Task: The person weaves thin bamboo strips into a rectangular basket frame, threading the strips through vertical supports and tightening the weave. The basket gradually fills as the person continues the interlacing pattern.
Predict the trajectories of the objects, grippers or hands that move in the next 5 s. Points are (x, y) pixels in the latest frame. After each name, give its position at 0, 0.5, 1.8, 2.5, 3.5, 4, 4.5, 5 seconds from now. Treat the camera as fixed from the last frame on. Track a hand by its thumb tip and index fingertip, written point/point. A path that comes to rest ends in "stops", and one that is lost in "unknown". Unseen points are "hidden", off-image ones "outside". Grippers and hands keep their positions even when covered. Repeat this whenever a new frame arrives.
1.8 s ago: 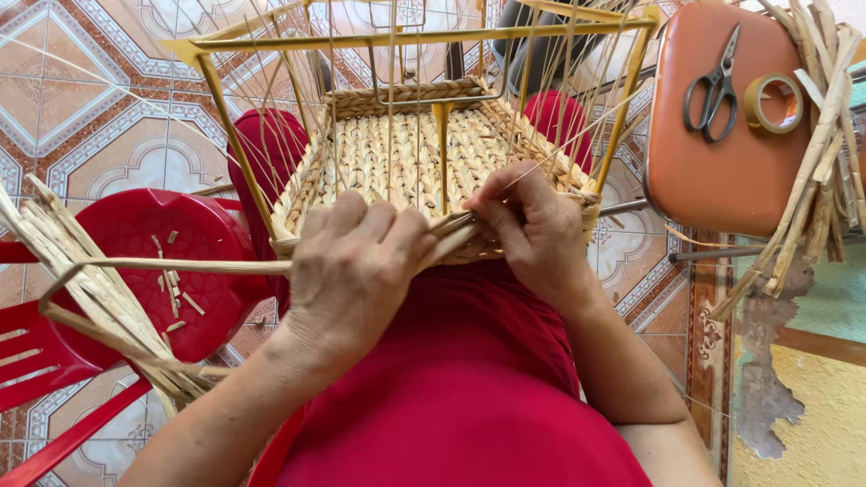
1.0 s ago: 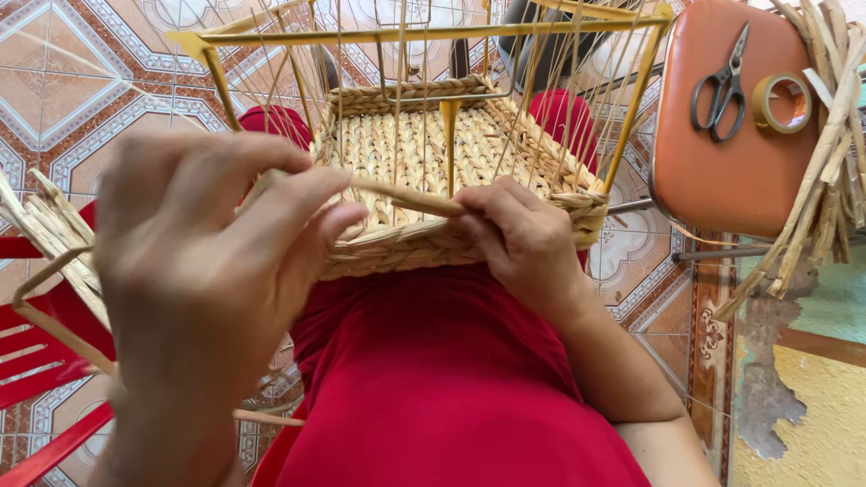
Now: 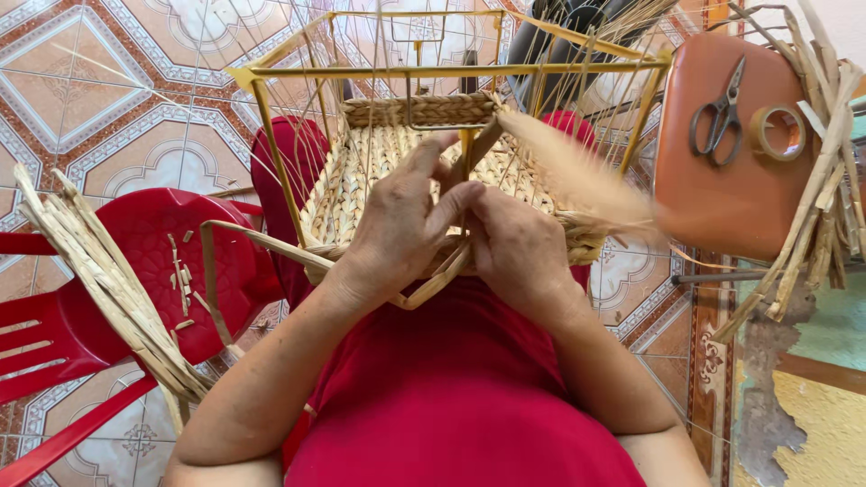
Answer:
dried weaving strand with curled tip: (568, 169) (500, 144) (151, 269) (167, 276) (150, 254) (123, 393) (143, 351) (152, 331)
long dried weaving strand: (291, 250) (354, 297) (354, 297) (282, 286) (225, 211) (219, 233) (219, 124) (304, 158)
left hand: (473, 189)/(455, 137) (356, 205)/(367, 198) (130, 233)/(199, 223) (442, 259)/(435, 228) (417, 268)/(407, 245) (361, 211)/(400, 232) (429, 231)/(424, 209) (431, 245)/(428, 231)
right hand: (469, 214)/(469, 203) (535, 210)/(529, 203) (489, 261)/(496, 213) (533, 267)/(573, 199) (444, 225)/(449, 212) (453, 214)/(450, 201) (449, 209)/(448, 194) (443, 213)/(446, 203)

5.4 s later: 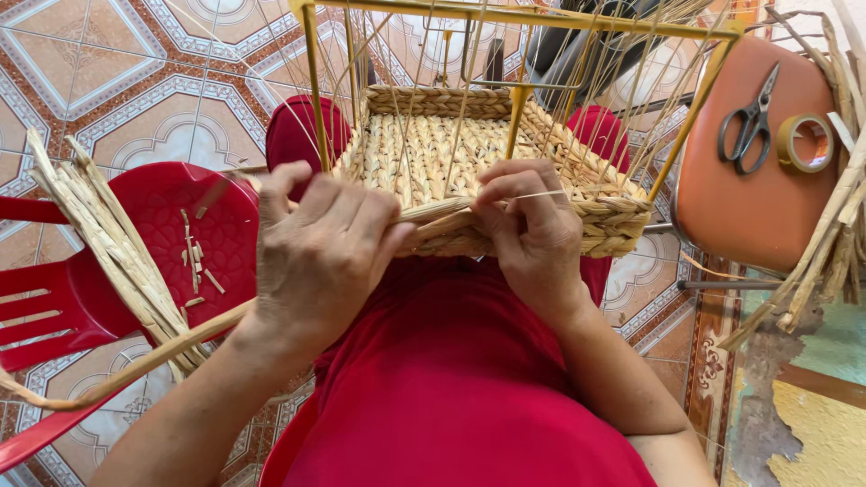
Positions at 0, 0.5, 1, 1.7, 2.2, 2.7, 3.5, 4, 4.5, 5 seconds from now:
woven rectangular basket with yellow frame: (474, 152) (465, 152) (473, 154) (473, 154) (461, 153) (459, 151) (466, 157) (462, 155) (453, 155) (464, 158)
dried weaving strand with curled tip: (176, 345) (168, 367) (334, 102) (167, 146) (176, 234) (142, 182) (154, 318) (135, 343) (355, 197) (398, 77)
long dried weaving strand: (250, 179) (236, 212) (216, 206) (191, 288) (225, 270) (214, 77) (143, 266) (233, 230) (272, 246) (307, 260)
left hand: (407, 225)/(385, 199) (417, 277)/(433, 200) (434, 219)/(408, 199) (373, 214)/(358, 188) (372, 250)/(400, 211) (409, 211)/(387, 209) (376, 217)/(344, 146) (372, 284)/(370, 203) (335, 221)/(306, 197) (389, 180)/(385, 177)
right hand: (475, 199)/(483, 196) (504, 193)/(515, 175) (448, 199)/(455, 188) (444, 213)/(449, 198) (471, 185)/(477, 169) (425, 191)/(429, 183) (413, 199)/(406, 192) (418, 190)/(425, 176) (390, 208)/(390, 193) (420, 187)/(417, 176)

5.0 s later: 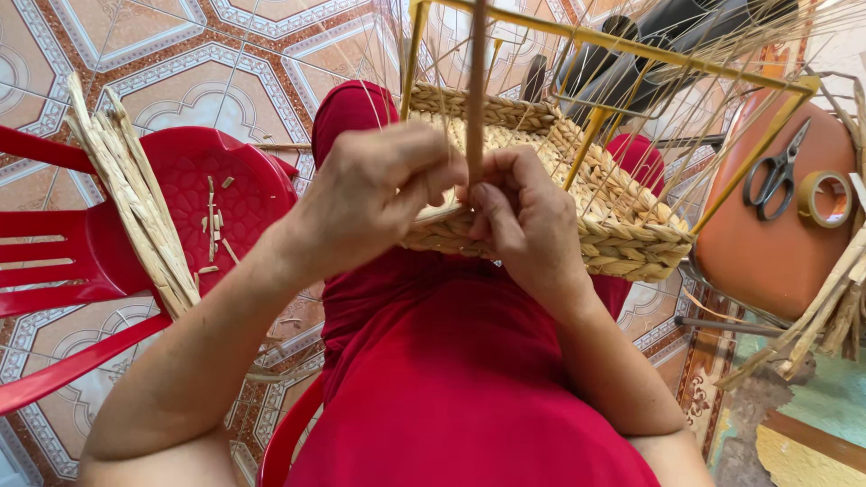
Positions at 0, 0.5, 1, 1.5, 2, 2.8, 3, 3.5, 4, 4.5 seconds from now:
dried weaving strand with curled tip: (478, 81) (201, 251) (200, 222) (198, 191) (189, 277) (223, 150) (268, 158) (394, 182) (380, 124) (389, 70)
long dried weaving strand: (348, 246) (375, 264) (383, 214) (273, 115) (171, 201) (142, 203) (166, 202) (232, 200) (327, 205) (230, 205)
left hand: (463, 181)/(457, 178) (373, 229)/(346, 215) (355, 239)/(371, 203) (426, 184)/(420, 199) (414, 220)/(422, 186) (349, 227)/(357, 194) (373, 206)/(354, 188) (416, 41)/outside (437, 4)/(425, 1) (410, 97)/(385, 93)
right hand: (479, 192)/(478, 180) (456, 192)/(463, 186) (433, 229)/(436, 194) (444, 194)/(444, 183) (416, 201)/(421, 182) (410, 217)/(410, 189) (402, 210)/(402, 192) (405, 202)/(410, 179) (403, 205)/(412, 182) (420, 195)/(426, 174)

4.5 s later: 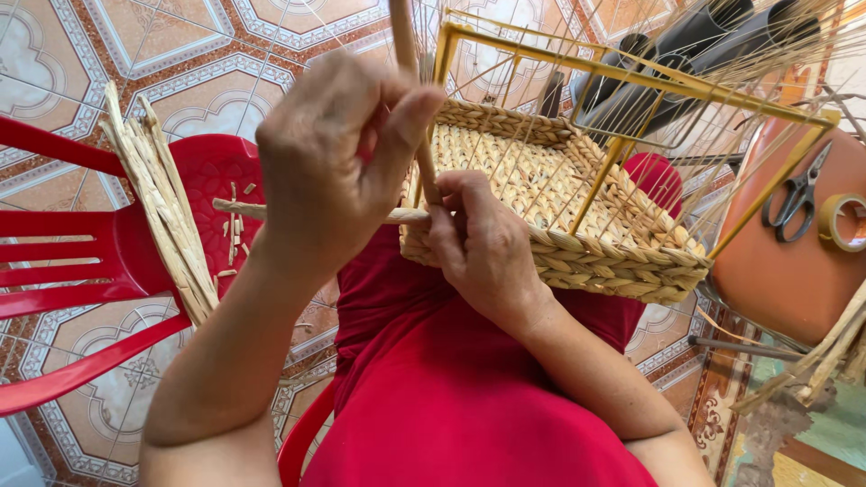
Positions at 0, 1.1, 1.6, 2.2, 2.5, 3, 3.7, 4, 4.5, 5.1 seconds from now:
woven rectangular basket with yellow frame: (539, 183) (527, 178) (525, 183) (522, 187) (546, 187) (627, 181) (555, 157) (550, 139) (542, 147) (540, 172)
dried weaving strand with curled tip: (410, 81) (373, 129) (285, 186) (277, 177) (233, 191) (432, 122) (624, 293) (626, 292) (603, 192) (589, 275)
long dried weaving strand: (250, 210) (359, 269) (359, 269) (383, 230) (402, 206) (442, 156) (608, 339) (634, 299) (535, 202) (584, 296)
left hand: (430, 108)/(406, 104) (334, 182)/(349, 178) (280, 161)/(310, 167) (393, 244)/(402, 198) (399, 208)/(387, 190) (342, 88)/(355, 86) (380, 148)/(364, 115) (391, 146)/(369, 118) (577, 152)/(583, 142) (709, 205)/(701, 189)
right hand: (435, 204)/(442, 183) (465, 211)/(452, 183) (481, 215)/(476, 198) (449, 231)/(452, 202) (428, 216)/(437, 184) (505, 159)/(517, 158) (737, 199)/(738, 188) (721, 208)/(715, 185) (721, 207)/(727, 190) (712, 231)/(713, 217)

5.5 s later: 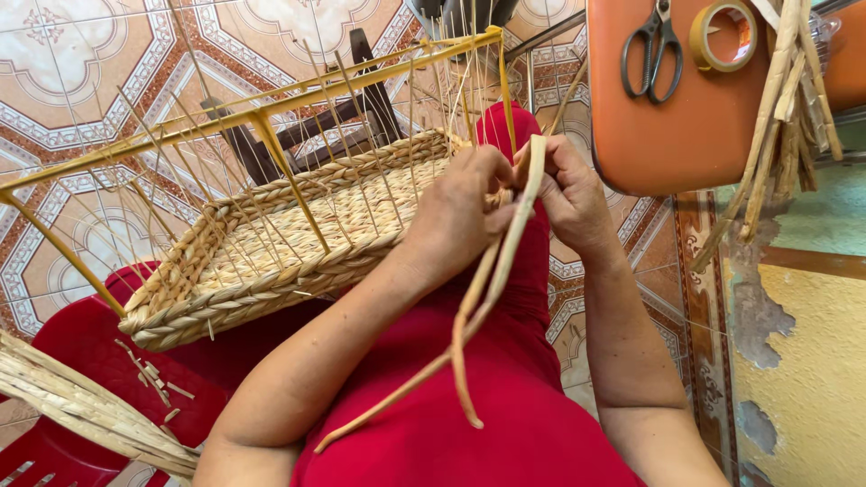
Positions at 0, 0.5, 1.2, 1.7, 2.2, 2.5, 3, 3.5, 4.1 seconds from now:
dried weaving strand with curled tip: (467, 308) (465, 313) (398, 337) (417, 212) (361, 194) (456, 213) (450, 199) (502, 92) (440, 219)
long dried weaving strand: (460, 341) (288, 289) (283, 323) (254, 299) (287, 323) (282, 326) hidden hidden (256, 321)
left hand: (519, 198)/(504, 176) (500, 246)/(483, 207) (477, 234)/(481, 205) (447, 169)/(478, 156) (475, 208)/(468, 167) (450, 235)/(436, 206) (448, 205)/(424, 186) (482, 161)/(475, 172) (413, 232)/(404, 227)
right hand: (529, 168)/(524, 159) (504, 184)/(494, 179) (549, 150)/(541, 148) (497, 179)/(492, 169) (494, 187)/(484, 179) (493, 179)/(496, 172) (476, 195)/(471, 181) (494, 176)/(490, 167) (478, 182)/(480, 176)

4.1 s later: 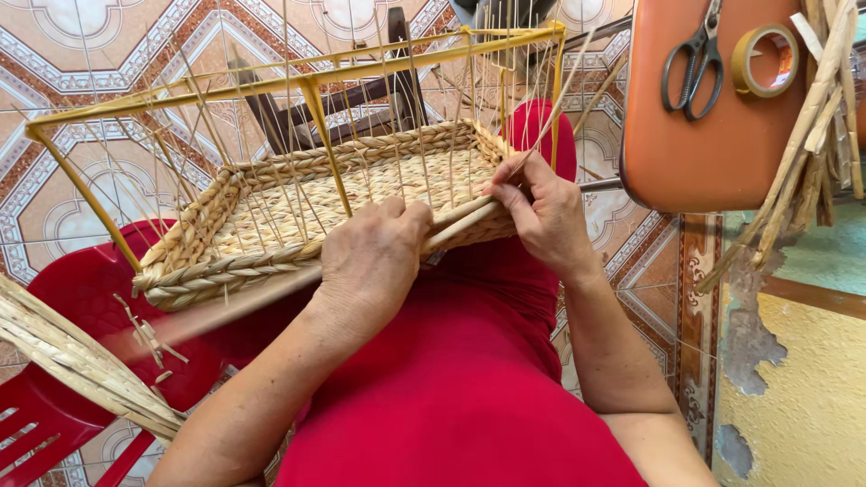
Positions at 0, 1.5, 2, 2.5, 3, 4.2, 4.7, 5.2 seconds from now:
woven rectangular basket with yellow frame: (338, 203) (341, 209) (339, 211) (341, 209) (343, 197) (328, 210) (295, 219) (339, 211)
dried weaving strand with curled tip: (453, 216) (443, 209) (426, 163) (428, 175) (444, 220) (398, 206) (389, 217) (377, 234)
long dried weaving strand: (257, 298) (253, 354) (243, 374) (249, 374) (255, 373) (334, 352) (334, 352) (339, 369)
thick dried strand with bent end: hidden hidden hidden hidden hidden (33, 367) (145, 318) (197, 292)
left hand: (424, 226)/(416, 221) (428, 223)/(423, 198) (468, 216)/(460, 198) (480, 219)/(476, 210) (430, 237)/(412, 235) (25, 369)/(22, 360) (145, 331)/(132, 298) (413, 290)/(418, 239)
right hand: (497, 184)/(499, 179) (480, 212)/(469, 190) (491, 198)/(489, 183) (492, 191)/(485, 183) (483, 193)/(483, 187) (489, 163)/(491, 153) (459, 273)/(470, 216) (442, 277)/(443, 263)

